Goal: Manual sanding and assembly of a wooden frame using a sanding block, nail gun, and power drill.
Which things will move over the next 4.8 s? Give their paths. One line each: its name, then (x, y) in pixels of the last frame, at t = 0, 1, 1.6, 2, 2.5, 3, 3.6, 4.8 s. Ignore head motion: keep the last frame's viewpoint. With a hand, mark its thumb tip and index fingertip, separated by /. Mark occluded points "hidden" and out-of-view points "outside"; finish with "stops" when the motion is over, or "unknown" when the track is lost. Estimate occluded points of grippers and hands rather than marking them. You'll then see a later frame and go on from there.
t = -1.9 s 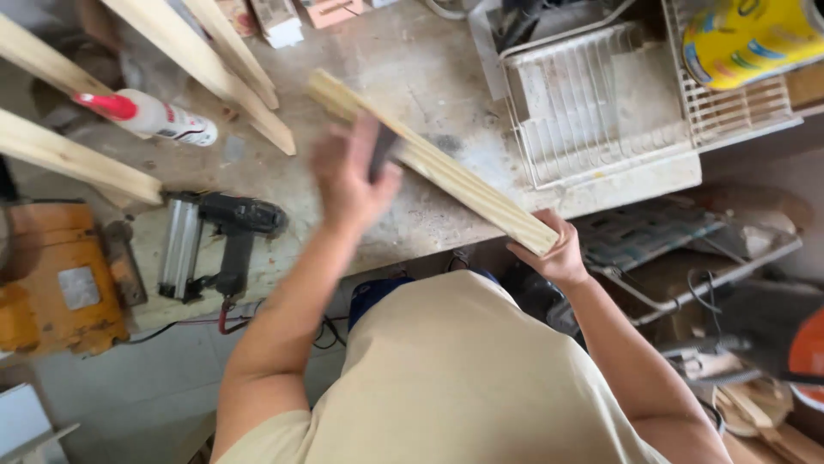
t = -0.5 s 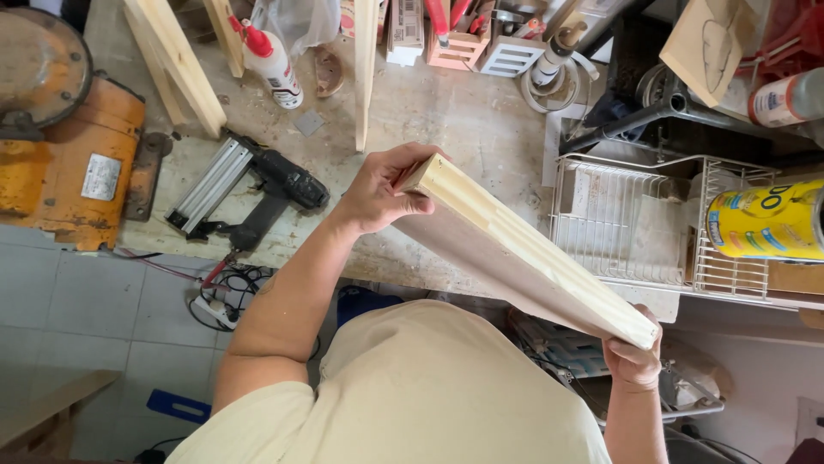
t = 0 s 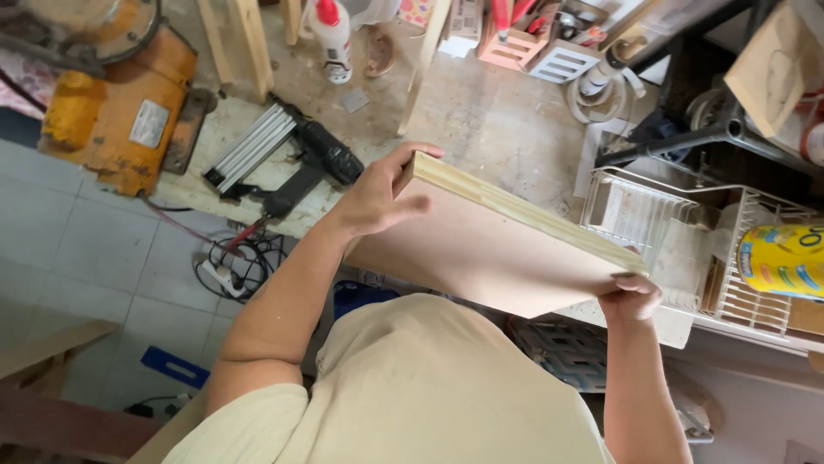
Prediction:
shallow wooden frame with board backing: (496, 238) (495, 202) (516, 190) (501, 224) stops
black and silver nail gun: (290, 157) (290, 157) (290, 157) (290, 157) (290, 157) (290, 157) (286, 154) (438, 287)
left hand: (425, 188)/(438, 155) (388, 240)/(403, 245) (441, 259)/(434, 289) (206, 235)/(172, 229) (168, 208)/(136, 204) (272, 218)/(254, 203) (295, 195)/(278, 176) (434, 296)/(431, 268)
right hand: (619, 290)/(623, 249) (521, 207)/(542, 176) (521, 253)/(531, 220) (524, 284)/(529, 270) (454, 262)/(460, 249) (462, 249)/(464, 237) (452, 295)/(462, 257) (490, 270)/(499, 231)

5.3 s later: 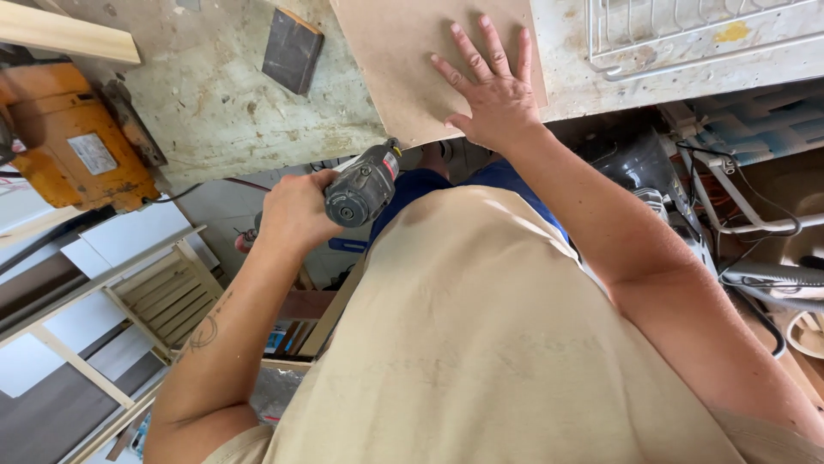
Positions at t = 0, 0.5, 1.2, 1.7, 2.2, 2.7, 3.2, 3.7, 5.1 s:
shallow wooden frame with board backing: (438, 45) (438, 45) (438, 45) (438, 45) (438, 45) (438, 45) (343, 3) (347, 5) outside
black and silver nail gun: (358, 188) (300, 194) (234, 199) (210, 125) (213, 104) (220, 116) stops
left hand: (343, 217)/(344, 186) (310, 224)/(299, 229) (245, 227)/(233, 213) (248, 146)/(193, 128) (261, 136)/(215, 115) (366, 181)/(367, 141) (290, 174)/(242, 126) (294, 164)/(260, 135) (203, 210)/(196, 213)
right hand: (442, 123)/(431, 54) (443, 122)/(432, 55) (471, 135)/(466, 115) (463, 195)/(462, 190) (467, 143)/(477, 137) (539, 103)/(574, 87) (500, 133)/(517, 112) (498, 108)/(525, 80) (462, 127)/(482, 116)

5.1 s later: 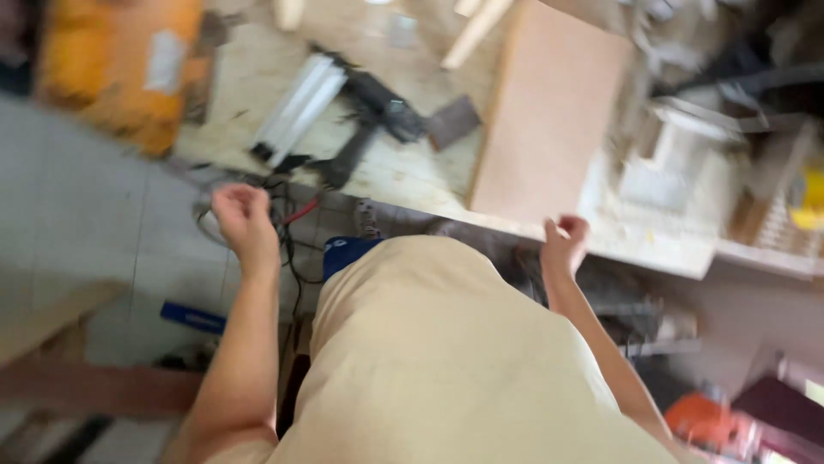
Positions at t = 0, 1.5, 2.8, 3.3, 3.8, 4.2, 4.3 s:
shallow wooden frame with board backing: (551, 116) (532, 126) (557, 122) (592, 127) (585, 124) (595, 168) (593, 176)
left hand: (257, 192)/(243, 191) (522, 209)/(508, 207) (591, 85)/(557, 88) (619, 34)/outside (609, 43)/(574, 20) (744, 210)/(808, 180) (742, 218)/(780, 212)
right hand: (550, 222)/(568, 220) (562, 250)/(565, 213) (578, 197)/(596, 183) (622, 243)/(640, 217) (666, 262)/(657, 222) (632, 264)/(661, 255) (627, 269)/(657, 262)

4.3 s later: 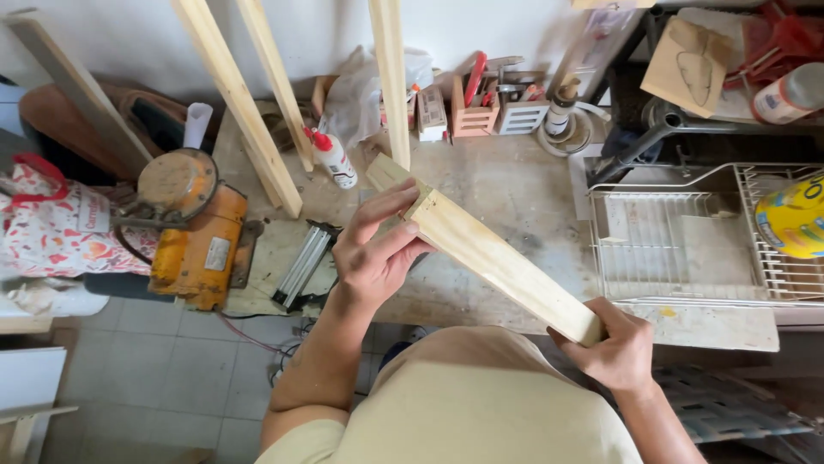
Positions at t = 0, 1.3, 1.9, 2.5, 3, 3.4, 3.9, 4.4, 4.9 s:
shallow wooden frame with board backing: (476, 255) (488, 276) (469, 272) (484, 221) (510, 231) (516, 248) stops
black and silver nail gun: (313, 264) (313, 264) (313, 264) (313, 264) (313, 264) (313, 264) (313, 264) (337, 251) (400, 296)
left hand: (436, 241)/(413, 228) (429, 323)/(430, 255) (409, 303)/(390, 251) (405, 270)/(398, 279) (454, 306)/(446, 313) (233, 332)/(215, 332) (246, 321)/(238, 324) (361, 277)/(341, 257) (379, 322)/(380, 311)
right hand: (557, 333)/(582, 321) (588, 331)/(593, 315) (559, 284)/(582, 266) (504, 283)/(513, 284) (532, 282)/(553, 284) (550, 273)/(574, 284) (549, 280)/(568, 277) (496, 321)/(504, 286) (508, 322)/(508, 278)

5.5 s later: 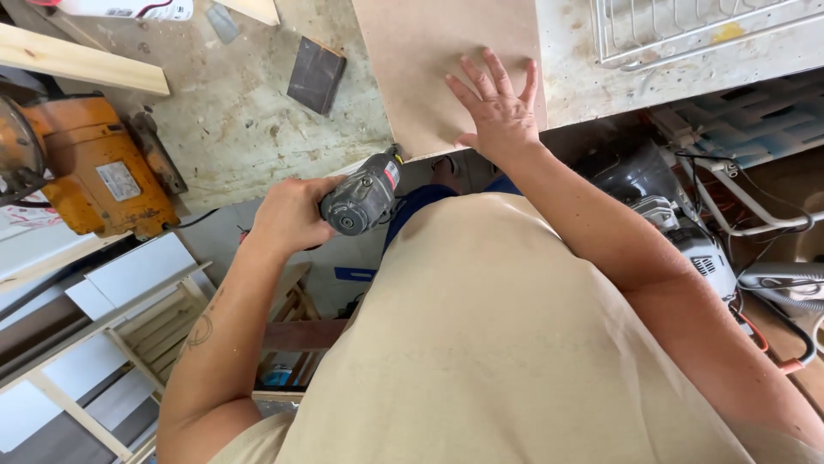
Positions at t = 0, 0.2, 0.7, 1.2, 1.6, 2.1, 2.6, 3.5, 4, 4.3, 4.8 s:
shallow wooden frame with board backing: (451, 52) (451, 52) (451, 52) (451, 52) (451, 52) (433, 22) (360, 76) outside (364, 19) (318, 21) (266, 65)
black and silver nail gun: (360, 193) (362, 190) (360, 181) (259, 151) (259, 137) (256, 158) stops
left hand: (327, 218)/(353, 184) (337, 211)/(346, 187) (325, 208)/(333, 194) (269, 174)/(237, 149) (308, 166)/(256, 139) (384, 122)/(393, 126) (357, 210)/(311, 134) (335, 210)/(277, 134) (305, 186)/(255, 134) (296, 151)/(256, 104) (231, 97)/(247, 62)
right hand: (457, 141)/(448, 74) (455, 143)/(445, 76) (451, 145)/(442, 79) (470, 137)/(468, 75) (512, 118)/(557, 72) (536, 47)/(552, 60) (423, 55)/(444, 46) outside outside (411, 22)/outside (339, 122)/(350, 25)

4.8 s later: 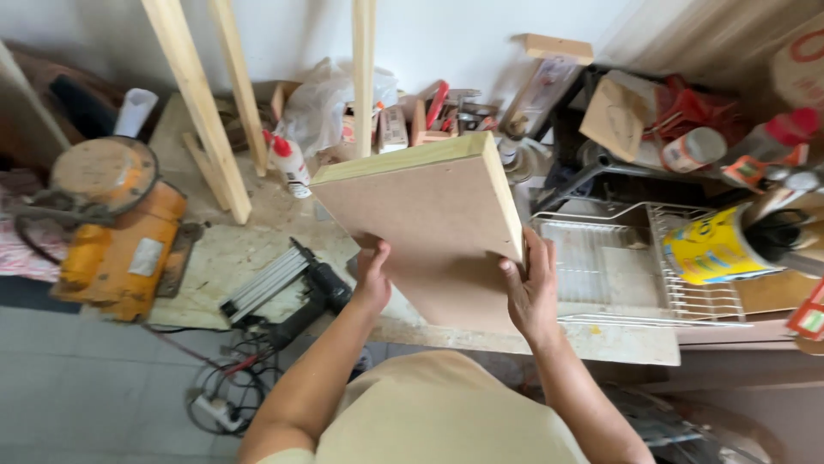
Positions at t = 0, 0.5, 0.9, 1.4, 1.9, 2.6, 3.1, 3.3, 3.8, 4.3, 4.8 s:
shallow wooden frame with board backing: (431, 232) (364, 236) (373, 253) (511, 263) (466, 242) (435, 245) stops
black and silver nail gun: (294, 294) (294, 294) (294, 294) (294, 294) (294, 294) (294, 294) (294, 294) (282, 294) (281, 287) (261, 280) (261, 280)
left hand: (393, 237)/(393, 229) (345, 232)/(378, 228) (415, 260)/(427, 270) (446, 303)/(444, 305) outside (124, 343)/(114, 339) (263, 380)/(256, 388) (297, 355)/(288, 330) (301, 327)/(282, 312) (367, 280)/(350, 274) (386, 337)/(384, 320)
right hand: (505, 261)/(524, 229) (500, 328)/(495, 296) (514, 366)/(530, 298) (539, 372)/(535, 344) (461, 314)/(472, 322) (429, 333)/(435, 319) (418, 337)/(426, 322) (415, 339)/(424, 322) (429, 339)/(435, 330) (322, 339)/(321, 317) (473, 349)/(483, 334)

